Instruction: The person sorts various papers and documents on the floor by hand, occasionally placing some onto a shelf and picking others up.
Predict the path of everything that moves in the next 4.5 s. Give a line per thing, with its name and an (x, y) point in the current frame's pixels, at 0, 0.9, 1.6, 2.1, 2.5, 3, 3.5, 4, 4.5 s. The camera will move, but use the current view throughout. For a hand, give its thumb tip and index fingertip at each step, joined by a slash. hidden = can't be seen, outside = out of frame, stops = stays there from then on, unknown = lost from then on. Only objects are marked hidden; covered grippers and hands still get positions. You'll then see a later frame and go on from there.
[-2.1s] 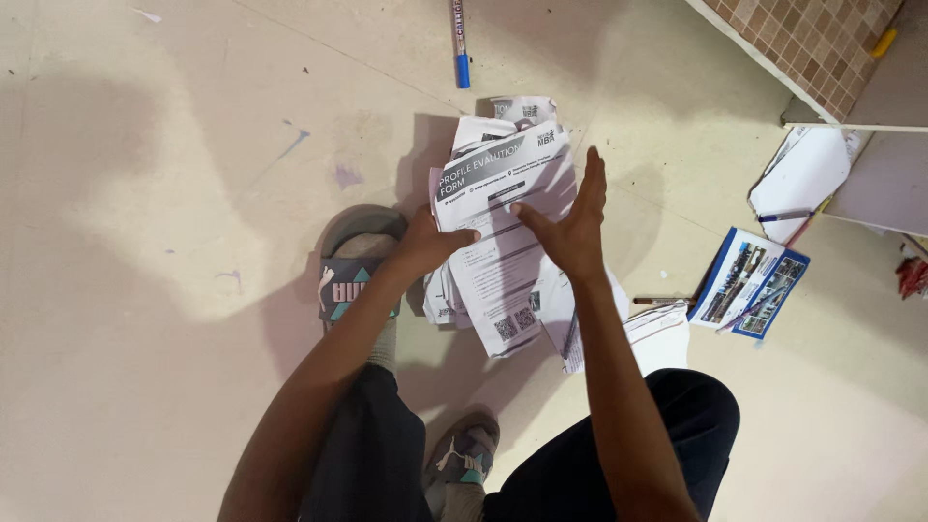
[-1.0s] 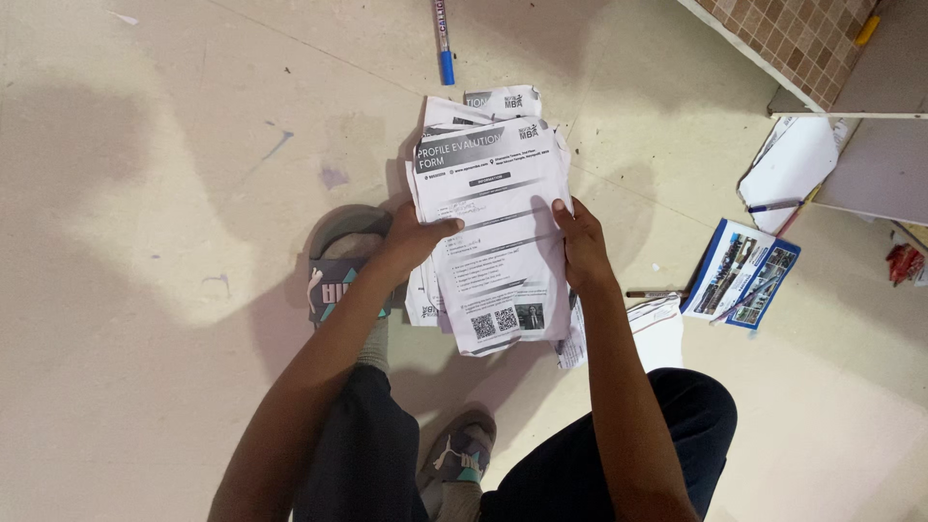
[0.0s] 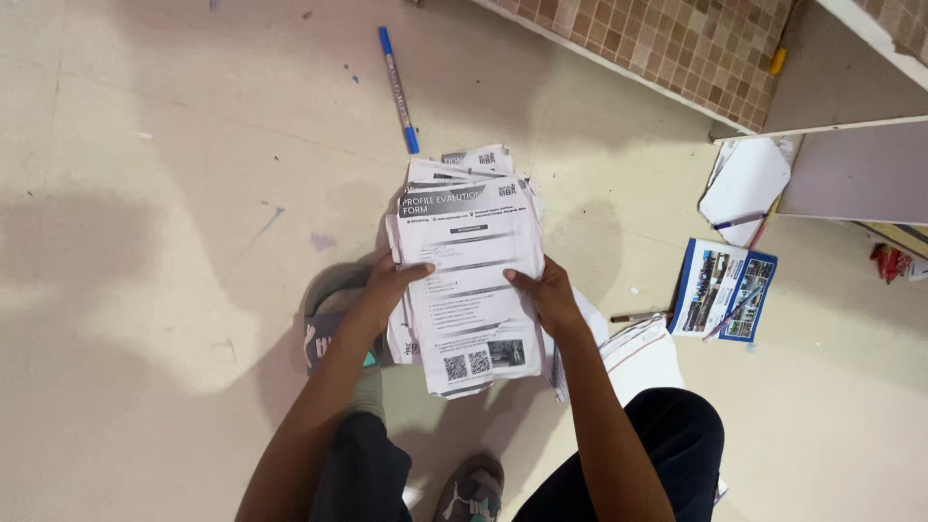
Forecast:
stack of profile evaluation forms: (467, 283) (543, 242) hidden hidden outside hidden hidden hidden hidden
brown marker: (638, 316) (638, 316) (638, 316) (638, 316) (638, 316) (638, 316) (638, 316) (638, 316) (678, 323)
left hand: (430, 270)/(430, 255) (479, 230)/(476, 187) outside outside outside outside (831, 32)/(803, 47) (626, 247)/(617, 236) (594, 306)/(595, 284)
right hand: (508, 273)/(508, 257) (600, 283)/(610, 232) outside outside outside outside outside (672, 313)/(680, 303) (628, 341)/(642, 329)

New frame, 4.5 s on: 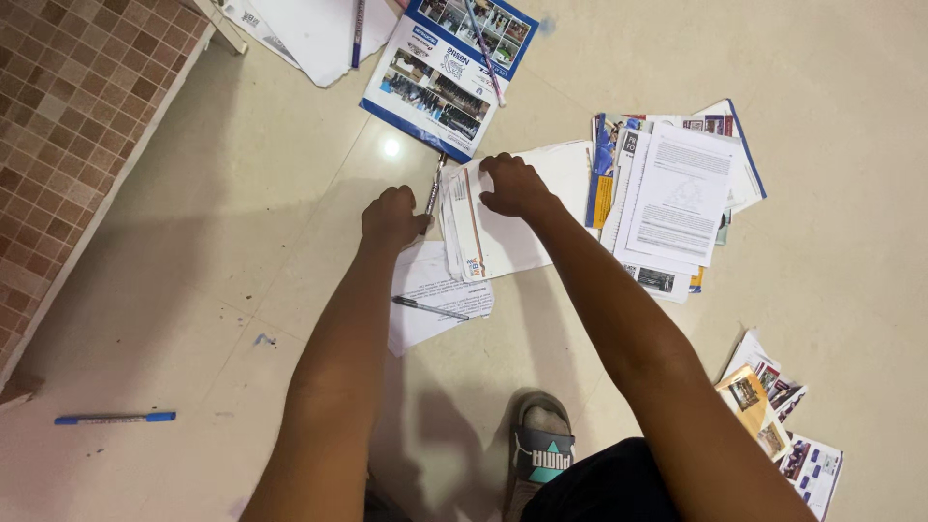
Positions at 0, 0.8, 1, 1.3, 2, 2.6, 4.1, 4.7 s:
white letterhead paper with colored stripes: (515, 220) (516, 211) (519, 210) (507, 209) (427, 132) (308, 100) (375, 210) (382, 275)
brown marker: (435, 188) (325, 192) (306, 182) (283, 177) stops
handwritten lined sheet: hidden hidden hidden hidden (353, 223) (353, 223) (493, 87) (465, 233)
left hand: (429, 225)/(409, 212) (321, 233)/(309, 228) (321, 230)/(307, 229) (321, 219)/(304, 208) (314, 89)/(345, 142) (259, 116)/(258, 106) (340, 218)/(337, 210) (379, 243)/(380, 234)
right hand: (485, 199)/(484, 171) (505, 196)/(490, 150) (501, 189)/(494, 154) (490, 170)/(486, 163) (478, 56)/(473, 60) (434, 159)/(440, 150) (568, 81)/(561, 77) (472, 219)/(456, 208)

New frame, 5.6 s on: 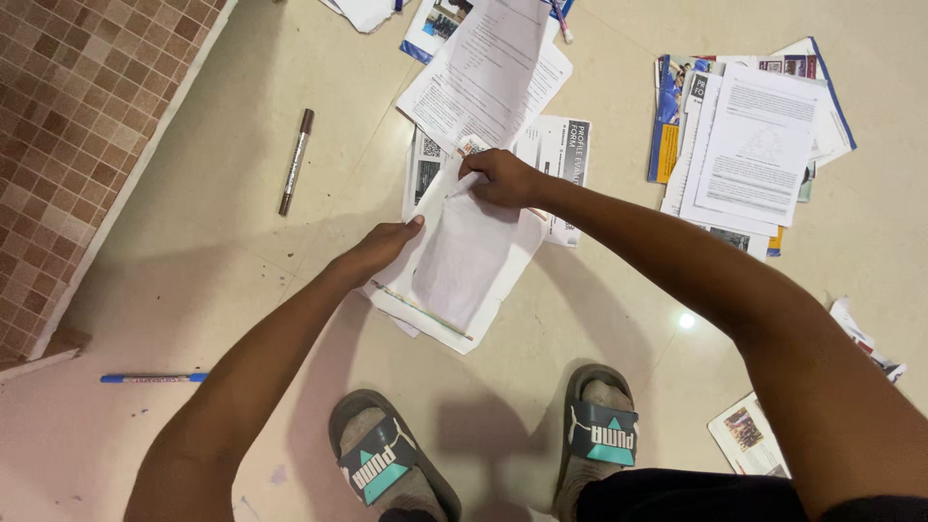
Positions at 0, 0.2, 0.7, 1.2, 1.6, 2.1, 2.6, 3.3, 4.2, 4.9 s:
white letterhead paper with colored stripes: (471, 254) (498, 254) (500, 266) (500, 260) (440, 231) (409, 204) (398, 197) (396, 198) (397, 189) (483, 244)
handwritten lined sheet: (464, 258) (436, 274) (451, 249) (450, 254) (407, 263) (454, 240) hidden hidden hidden hidden
printed question sheet: (486, 75) (486, 75) (486, 75) (497, 55) (510, 29) (449, 115) (434, 173) (431, 174) (445, 172) (433, 179)
profile evaluation form with QR codes: (544, 160) (544, 160) (544, 160) (544, 160) (544, 160) (544, 160) (544, 160) (544, 160) (544, 160) (536, 124)
left hand: (418, 221)/(418, 237) (417, 207)/(418, 232) (430, 249)/(429, 248) (425, 273)/(426, 256) (392, 286)/(393, 271) (432, 240)/(426, 217) (427, 228)/(430, 216) (424, 227)/(426, 220) (422, 218)/(431, 220) (417, 225)/(416, 213)
right hand: (477, 194)/(465, 188) (461, 230)/(446, 225) (460, 185)/(440, 155) (457, 146)/(456, 95) (472, 128)/(460, 107) (493, 199)/(469, 186) (490, 245)/(467, 237) (487, 246)/(467, 243) (484, 252)/(468, 249) (525, 201)/(525, 145)

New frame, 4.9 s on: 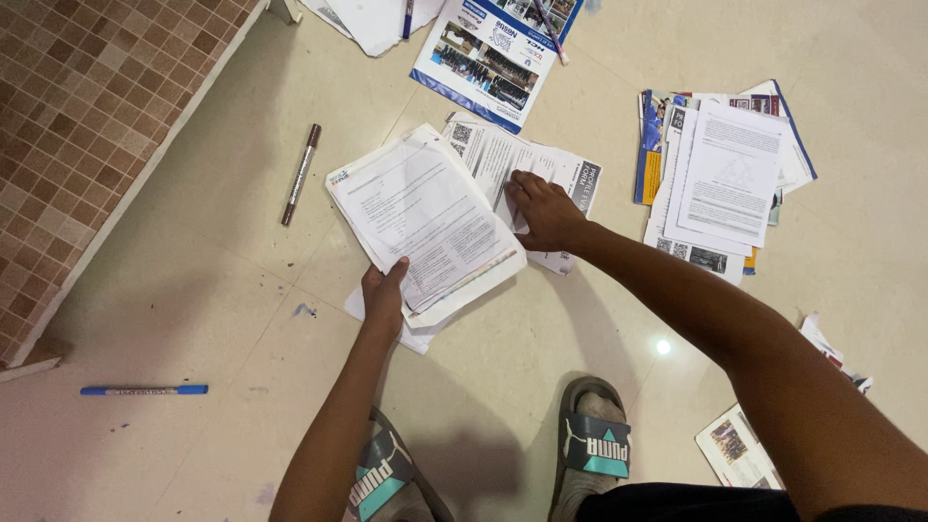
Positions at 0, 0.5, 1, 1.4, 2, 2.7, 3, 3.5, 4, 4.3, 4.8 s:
white letterhead paper with colored stripes: (471, 278) (466, 278) (373, 224) hidden hidden hidden hidden hidden hidden hidden hidden
printed question sheet: (423, 225) (422, 228) (400, 230) hidden hidden hidden hidden hidden hidden hidden hidden
profile evaluation form with QR codes: (522, 174) (538, 175) (457, 214) (409, 241) (413, 241) (397, 234) (365, 224) (348, 220) (348, 225) (341, 227) (346, 236)
small crumpled printed sheet: (409, 328) (409, 328) (409, 328) (409, 328) (409, 328) (409, 328) (409, 328) (409, 328) (409, 328) (444, 298) (552, 195)
black and grey pen: hidden hidden hidden hidden hidden hidden (421, 303) (449, 309) (458, 322) (459, 327) (509, 224)
left hand: (406, 260)/(405, 248) (406, 263)/(403, 250) (417, 266)/(414, 256) (420, 267)/(418, 259) (417, 267)/(417, 260) (396, 253)/(397, 247) (369, 244)/(367, 231) (352, 250)/(351, 238) (354, 255)/(352, 243) (351, 256)/(350, 246) (361, 258)/(359, 246)
right hand: (511, 237)/(510, 184) (523, 189)/(525, 178) (437, 223)/(422, 198) (452, 279)/(431, 243) (454, 278)/(442, 234) (432, 341)/(422, 324) (453, 311)/(421, 296) (478, 308)/(455, 295) (476, 324)/(464, 306) (481, 315)/(470, 303) (525, 233)/(530, 205)

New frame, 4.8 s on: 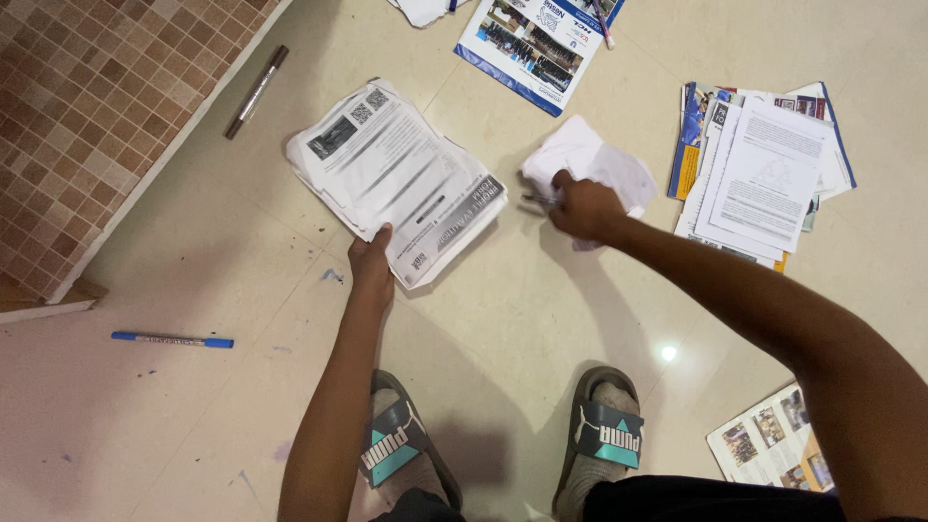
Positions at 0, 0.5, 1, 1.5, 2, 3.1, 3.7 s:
profile evaluation form with QR codes: (396, 181) (458, 191) (467, 189) (468, 192) (446, 181) outside outside
small crumpled printed sheet: (587, 171) (486, 236) (483, 244) (469, 245) (442, 267) hidden outside
black and grey pen: (536, 204) (460, 239) (470, 224) (473, 252) (502, 165) outside outside
left hand: (389, 228)/(387, 218) (454, 258)/(455, 253) (470, 260)/(464, 249) (470, 259)/(465, 250) (444, 254)/(439, 234) outside outside
right hand: (552, 214)/(559, 187) (469, 248)/(465, 223) (474, 243)/(465, 228) (488, 266)/(461, 235) (495, 197)/(495, 164) outside outside

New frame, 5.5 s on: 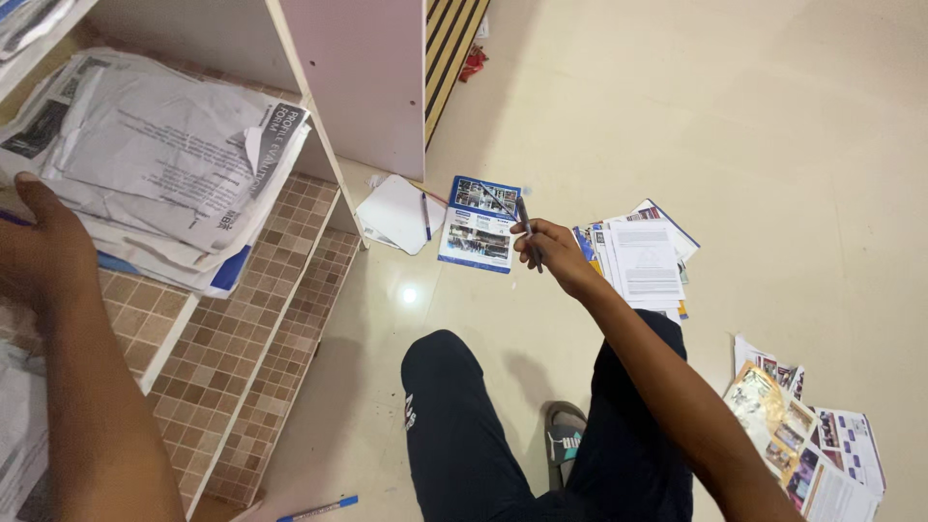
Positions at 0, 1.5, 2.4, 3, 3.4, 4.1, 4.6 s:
profile evaluation form with QR codes: (145, 145) (212, 128) (212, 128) hidden hidden hidden hidden
small crumpled printed sheet: (167, 157) (223, 152) (223, 152) hidden hidden hidden hidden
black and grey pen: (529, 233) (527, 208) (543, 221) (593, 225) (610, 223) (624, 242) (587, 225)
blue and white pen: (426, 216) (426, 216) (426, 216) (426, 216) (426, 216) (461, 253) (458, 310)
left hand: (36, 198)/(11, 200) (200, 390)/(78, 423) (260, 395)/(170, 399) (511, 260)/(500, 240) (479, 237)/(465, 224) (457, 277)/(451, 270) (444, 318)/(429, 315)
right hand: (528, 239)/(513, 233) (519, 212)/(513, 208) (538, 224)/(531, 223) (594, 229)/(584, 204) (607, 231)/(598, 228) (619, 268)/(622, 248) (508, 221)/(508, 210)

